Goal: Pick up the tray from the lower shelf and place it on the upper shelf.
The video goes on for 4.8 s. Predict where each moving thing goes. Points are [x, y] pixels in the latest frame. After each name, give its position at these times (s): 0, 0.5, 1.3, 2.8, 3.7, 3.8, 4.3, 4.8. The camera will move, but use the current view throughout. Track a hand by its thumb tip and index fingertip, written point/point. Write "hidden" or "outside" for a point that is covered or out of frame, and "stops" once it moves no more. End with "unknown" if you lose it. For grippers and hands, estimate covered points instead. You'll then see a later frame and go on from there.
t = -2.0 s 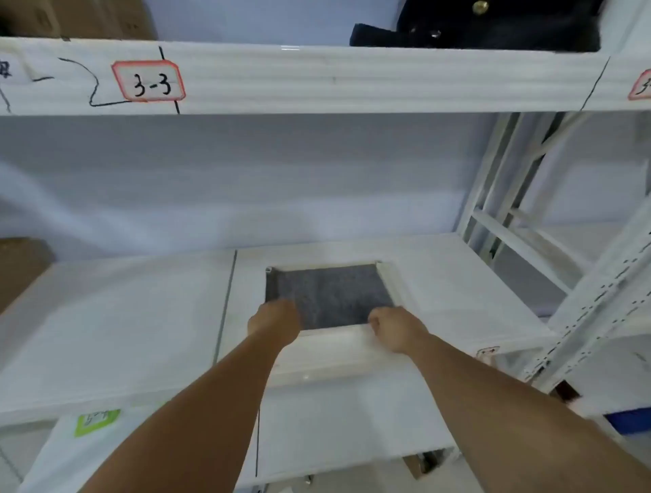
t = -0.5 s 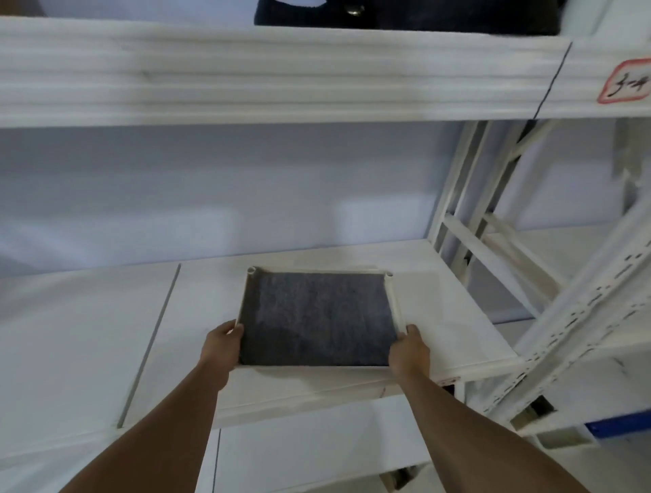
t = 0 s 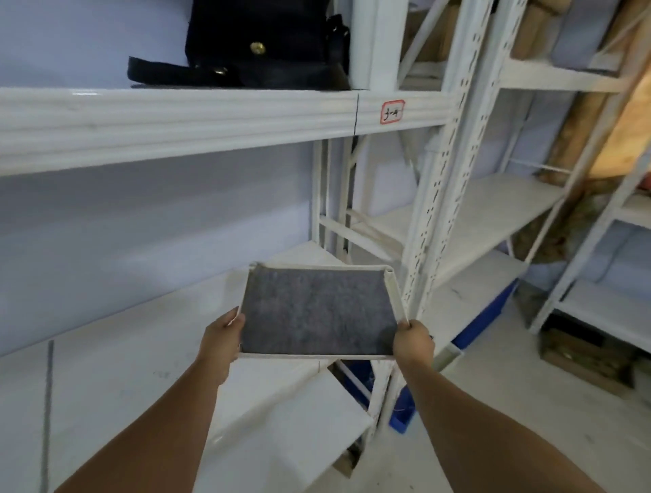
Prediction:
white tray with gray lining: [319, 311] [450, 327] outside outside outside outside outside outside
left hand: [242, 310]/[242, 307] [356, 308]/[359, 296] [582, 285]/[578, 269] outside outside outside outside outside
right hand: [408, 322]/[403, 329] [583, 384]/[565, 385] outside outside outside outside outside outside

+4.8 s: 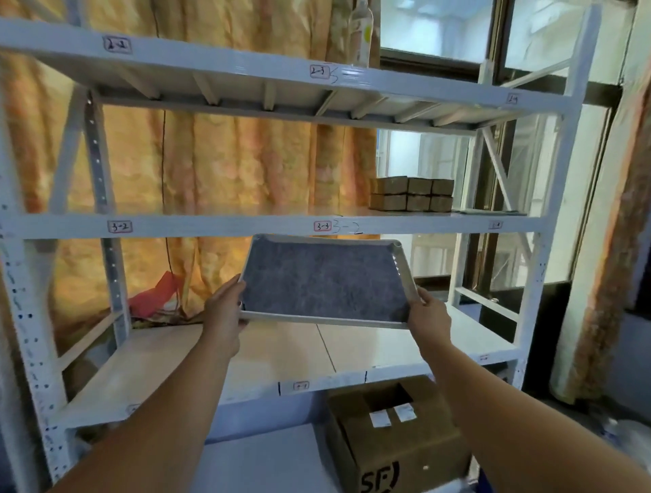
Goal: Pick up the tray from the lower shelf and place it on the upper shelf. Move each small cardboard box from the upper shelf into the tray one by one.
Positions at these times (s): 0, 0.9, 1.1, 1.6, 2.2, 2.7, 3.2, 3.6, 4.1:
white tray with gray lining: [325, 281] [361, 184] [354, 186] [325, 188] [326, 193] [342, 196] [354, 193] stops
left hand: [246, 283]/[245, 273] [282, 180]/[287, 182] [280, 193]/[284, 195] [266, 195]/[266, 196] [275, 201]/[277, 198] [285, 206]/[283, 210] [323, 187]/[325, 189] [384, 164]/[388, 160] [408, 175]/[395, 175]
right hand: [413, 297]/[405, 288] [385, 198]/[381, 207] [379, 195]/[375, 201] [359, 194]/[361, 203] [365, 202]/[365, 204] [367, 203]/[371, 204] [362, 184]/[361, 184] [410, 163]/[411, 152] [411, 183]/[417, 176]

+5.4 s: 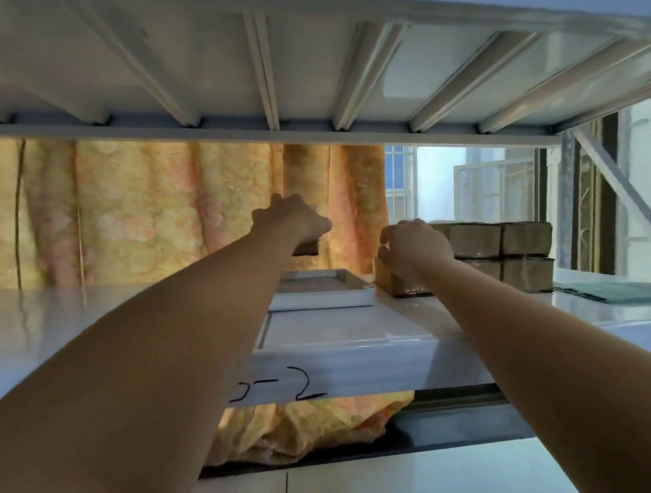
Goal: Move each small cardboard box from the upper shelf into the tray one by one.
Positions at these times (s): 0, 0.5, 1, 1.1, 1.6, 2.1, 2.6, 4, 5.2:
small cardboard box: [301, 242] [255, 261] [277, 258] [276, 258] [222, 253] [211, 267] [204, 280] [203, 283] [182, 279]
small cardboard box: [402, 278] [395, 278] [390, 271] [382, 251] [284, 242] [259, 260] [261, 264] [256, 280] [268, 273]
left hand: [327, 220]/[298, 202] [284, 234]/[255, 239] [297, 239]/[274, 230] [295, 237]/[273, 229] [242, 229]/[219, 234] [226, 246]/[205, 258] [227, 267]/[198, 262] [237, 273]/[223, 258] [300, 206]/[311, 196]
right hand: [384, 244]/[386, 241] [388, 272]/[398, 266] [372, 257]/[391, 248] [368, 241]/[385, 233] [275, 225]/[295, 224] [251, 248]/[273, 248] [250, 248]/[272, 245] [238, 243]/[257, 262] [336, 204]/[334, 201]

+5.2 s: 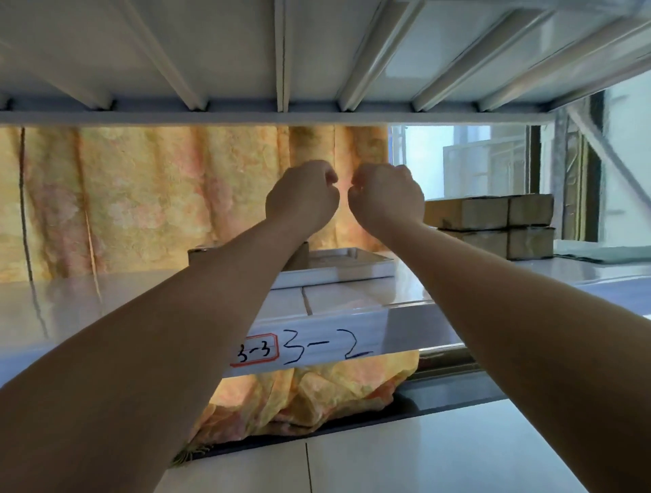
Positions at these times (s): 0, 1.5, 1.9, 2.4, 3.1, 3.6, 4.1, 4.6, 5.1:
small cardboard box: [471, 212] [471, 212] [468, 218] [467, 212] [472, 216] [458, 192] [390, 202] [338, 238] [336, 252]
small cardboard box: [530, 209] [530, 209] [521, 215] [519, 217] [519, 216] [519, 191] [457, 187] [387, 199] [370, 209]
left hand: [329, 184]/[337, 174] [515, 198]/[488, 193] [508, 198]/[484, 195] [504, 183]/[488, 196] [499, 195]/[486, 208] [509, 163]/[451, 166] [433, 177]/[395, 185] [375, 212]/[348, 219] [367, 229]/[339, 232]
right hand: [362, 181]/[357, 178] [500, 188]/[505, 198] [493, 186]/[495, 187] [490, 208]/[489, 201] [494, 209]/[489, 196] [504, 191]/[509, 173] [439, 174]/[439, 169] [372, 188]/[384, 188] [359, 202]/[369, 202]

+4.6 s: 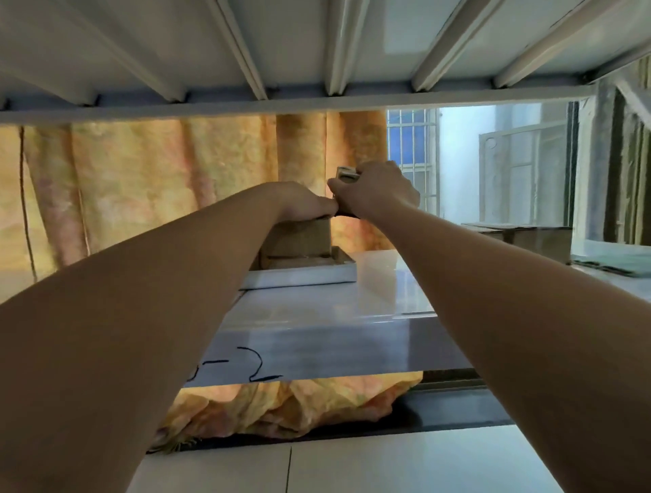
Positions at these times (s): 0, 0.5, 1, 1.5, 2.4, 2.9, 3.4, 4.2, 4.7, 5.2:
small cardboard box: [297, 238] [299, 252] [290, 255] [286, 258] [297, 249] stops
small cardboard box: [353, 193] [343, 206] [345, 224] [347, 227] [217, 212] [218, 222] [232, 225] [178, 221] stops
small cardboard box: [486, 235] [486, 235] [486, 235] [486, 235] [486, 235] [486, 235] [486, 235] [486, 235] [486, 235] [468, 253]
left hand: [337, 209]/[313, 216] [332, 228]/[308, 230] [340, 260]/[322, 245] [327, 267]/[325, 238] [133, 185]/[144, 189] [104, 218]/[119, 225] [104, 213]/[113, 223] [342, 182]/[345, 189] [496, 212]/[468, 206] [492, 220]/[463, 231]
right hand: [335, 180]/[356, 181] [324, 197]/[343, 196] [333, 202]/[345, 218] [331, 205]/[347, 222] [132, 190]/[191, 201] [119, 207]/[169, 213] [130, 225]/[176, 208] [398, 188]/[406, 192] [516, 218]/[518, 221] [489, 223]/[496, 223]

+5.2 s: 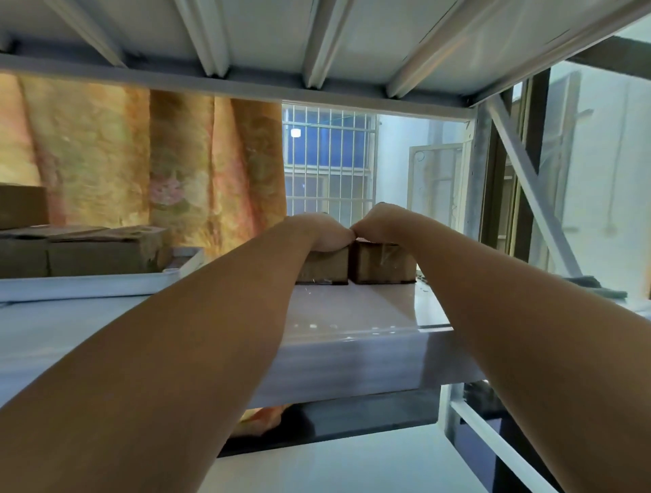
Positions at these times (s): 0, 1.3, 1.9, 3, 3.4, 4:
small cardboard box: [325, 264] [322, 221] [311, 233] [151, 170] [50, 186] [65, 202]
small cardboard box: [386, 261] [379, 217] [373, 220] [225, 177] [134, 187] [145, 201]
left hand: [351, 231]/[331, 240] [354, 192]/[320, 177] [347, 203]/[317, 187] [158, 134]/[129, 119] [68, 150]/[58, 150] [79, 168]/[60, 168]
right hand: [352, 234]/[364, 234] [358, 195]/[376, 185] [351, 200]/[371, 189] [182, 154]/[226, 141] [70, 140]/[117, 168] [87, 162]/[130, 177]

